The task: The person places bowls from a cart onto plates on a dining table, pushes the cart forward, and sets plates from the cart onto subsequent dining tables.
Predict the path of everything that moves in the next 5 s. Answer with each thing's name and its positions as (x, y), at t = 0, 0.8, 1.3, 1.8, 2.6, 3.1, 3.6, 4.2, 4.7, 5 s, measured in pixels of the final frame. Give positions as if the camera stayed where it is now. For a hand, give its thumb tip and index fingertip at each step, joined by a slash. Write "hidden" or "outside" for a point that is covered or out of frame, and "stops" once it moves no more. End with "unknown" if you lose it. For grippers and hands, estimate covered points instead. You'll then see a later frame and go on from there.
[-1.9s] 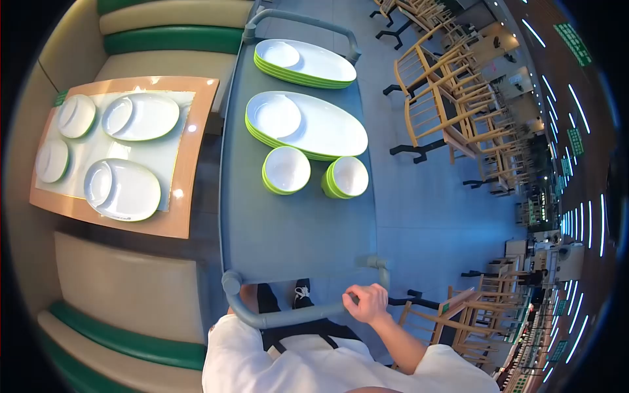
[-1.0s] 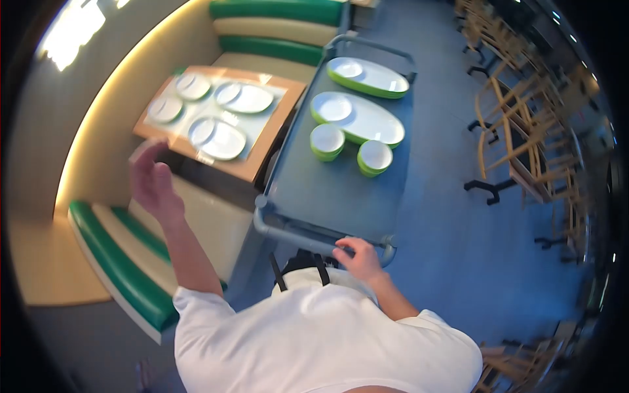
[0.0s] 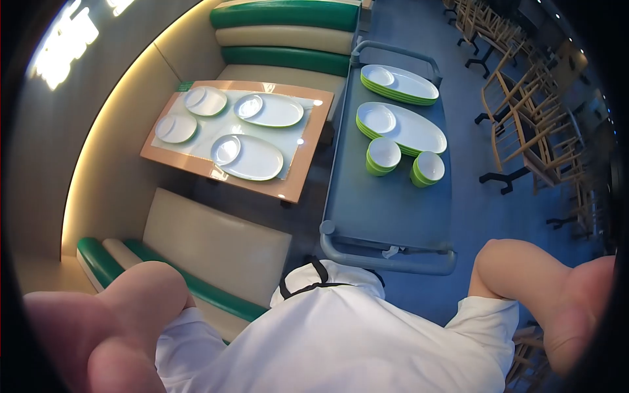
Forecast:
gray service cart: (391, 162) (391, 162) (383, 148) (378, 148) (380, 140) stops
green and white bowl: (384, 153) (384, 153) (384, 153) (384, 153) (384, 153) (373, 135) (339, 137) (290, 162) (250, 169) (255, 164)

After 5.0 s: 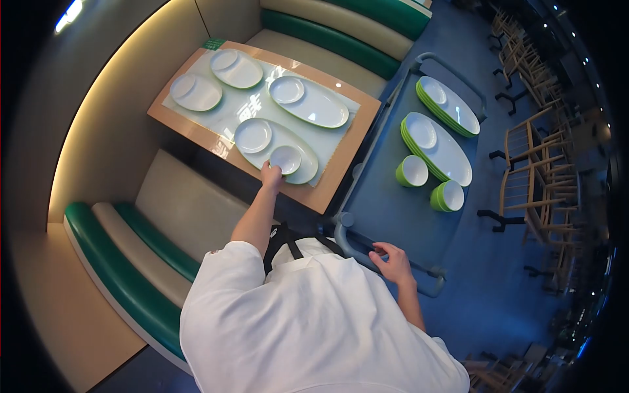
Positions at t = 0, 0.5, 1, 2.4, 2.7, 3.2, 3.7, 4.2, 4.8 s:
green and white bowl: (285, 160) (252, 133) stops
green and white bowl: (450, 196) (450, 196) (450, 196) (282, 126) (219, 128) (179, 86) (182, 86) stops
left hand: (279, 168)/(273, 159) (248, 141)/(242, 134) (250, 141)/(244, 134) (262, 141)/(263, 127) (203, 136)/(208, 131) (176, 93)/(171, 95) (178, 93)/(176, 94) (179, 90)/(186, 92) (183, 86)/(189, 89)
right hand: (372, 254)/(376, 244) (374, 252)/(379, 246) (383, 245)/(388, 251) (277, 150)/(272, 143) (213, 149)/(204, 132) (320, 222)/(343, 217) (316, 227)/(346, 214) stops

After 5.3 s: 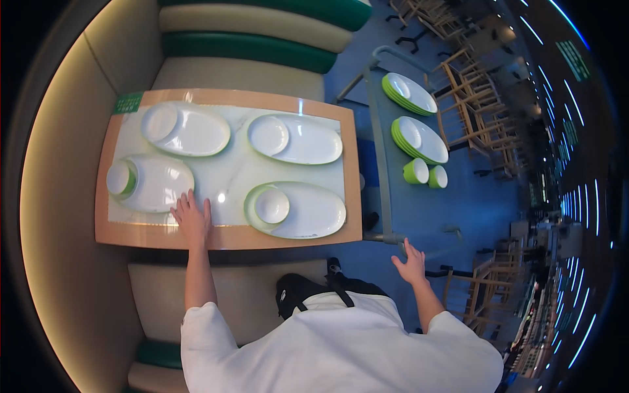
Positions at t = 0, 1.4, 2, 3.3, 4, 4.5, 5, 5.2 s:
green and white bowl: (416, 172) (417, 170) (292, 223) (158, 120) stops
left hand: (205, 201)/(191, 191) (353, 248)/(337, 241) (281, 236)/(268, 225) (155, 130)/(148, 135) (344, 223)/(342, 222) (437, 254)/(431, 244) (434, 261)/(426, 253) (438, 245)/(429, 232)
right hand: (394, 259)/(408, 239) (416, 184)/(416, 181) (320, 252)/(316, 241) (394, 259)/(411, 244) (396, 256)/(413, 243) (443, 194)/(450, 183) (440, 189)/(442, 186) (445, 207)/(447, 202)

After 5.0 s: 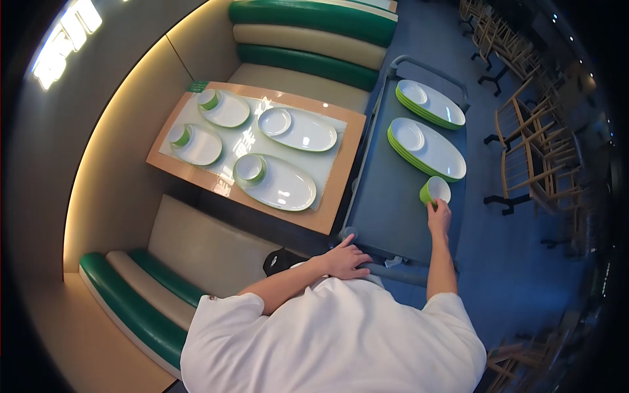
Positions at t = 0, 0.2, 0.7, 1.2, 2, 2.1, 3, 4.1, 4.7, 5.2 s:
gray service cart: (413, 177) (413, 177) (413, 177) (413, 177) (413, 177) (413, 177) (433, 150) (448, 84) (449, 59) (446, 44)
green and white bowl: (435, 193) (405, 188) (292, 177) (276, 115) stops
left hand: (366, 273)/(367, 262) (365, 245)/(367, 230) (271, 172)/(273, 166) (266, 118)/(263, 118) (268, 116)/(257, 118) (278, 120)/(268, 109) (407, 210)/(403, 208) (444, 104)/(437, 104) (442, 60)/(439, 62) (441, 42)/(438, 43)
right hand: (430, 203)/(434, 200) (402, 208)/(406, 203) (301, 211)/(294, 189) (342, 257)/(363, 249) (342, 261)/(361, 246) (337, 263)/(363, 242) (455, 222)/(458, 225) (477, 120)/(479, 125) (473, 80)/(475, 84) (468, 58)/(470, 62)

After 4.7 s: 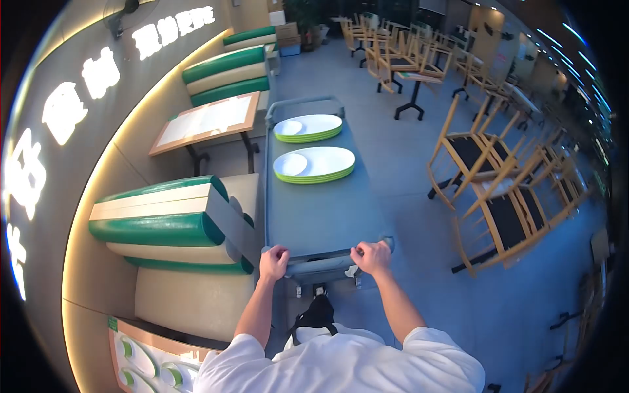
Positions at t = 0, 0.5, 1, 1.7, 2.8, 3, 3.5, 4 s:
gray service cart: (318, 192) (315, 149) (315, 127) (305, 106) (288, 94) stops
green and white oval plate: (314, 162) (314, 162) (314, 162) (314, 162) (314, 162) (314, 162) (284, 76) (281, 79)
stack of green and white oval plates: (314, 167) (314, 167) (314, 167) (314, 167) (314, 167) (314, 167) (285, 80) (282, 84)
left hand: (286, 252)/(286, 252) (290, 183)/(289, 184) (291, 149)/(291, 152) (285, 113)/(285, 116) (266, 96)/(265, 99) (267, 94)/(266, 97) (261, 93)/(262, 96) (261, 89)/(263, 91)
right hand: (352, 252)/(359, 255) (343, 180)/(350, 183) (333, 143)/(340, 148) (320, 110)/(326, 116) (293, 88)/(298, 89) (287, 76)/(290, 74) (286, 84)/(285, 81) (283, 87)/(282, 85)

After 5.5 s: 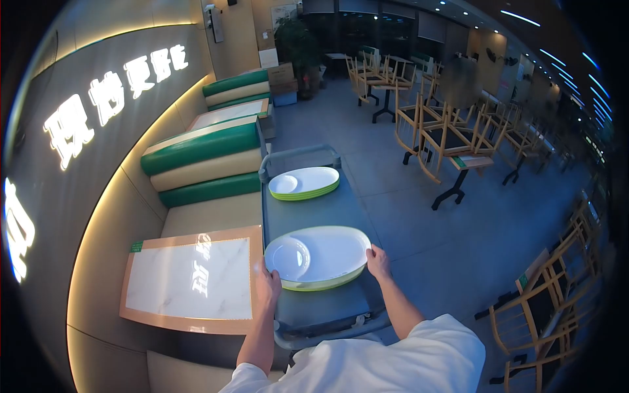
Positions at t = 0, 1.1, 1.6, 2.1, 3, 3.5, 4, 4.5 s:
green and white oval plate: (317, 253) (203, 305) (180, 305) (164, 301) (148, 301) stops
left hand: (273, 272)/(261, 257) (226, 321)/(225, 320) (196, 320)/(195, 319) (177, 315)/(177, 314) (156, 312)/(158, 316) (163, 267)/(163, 262) (166, 312)/(153, 281) (291, 336)/(278, 316)
right hand: (368, 251)/(370, 250) (248, 309)/(248, 303) (235, 287)/(235, 284) (251, 316)/(253, 315) (247, 321)/(249, 319) (239, 242)/(239, 233) (337, 296)/(328, 262) (498, 308)/(496, 293)

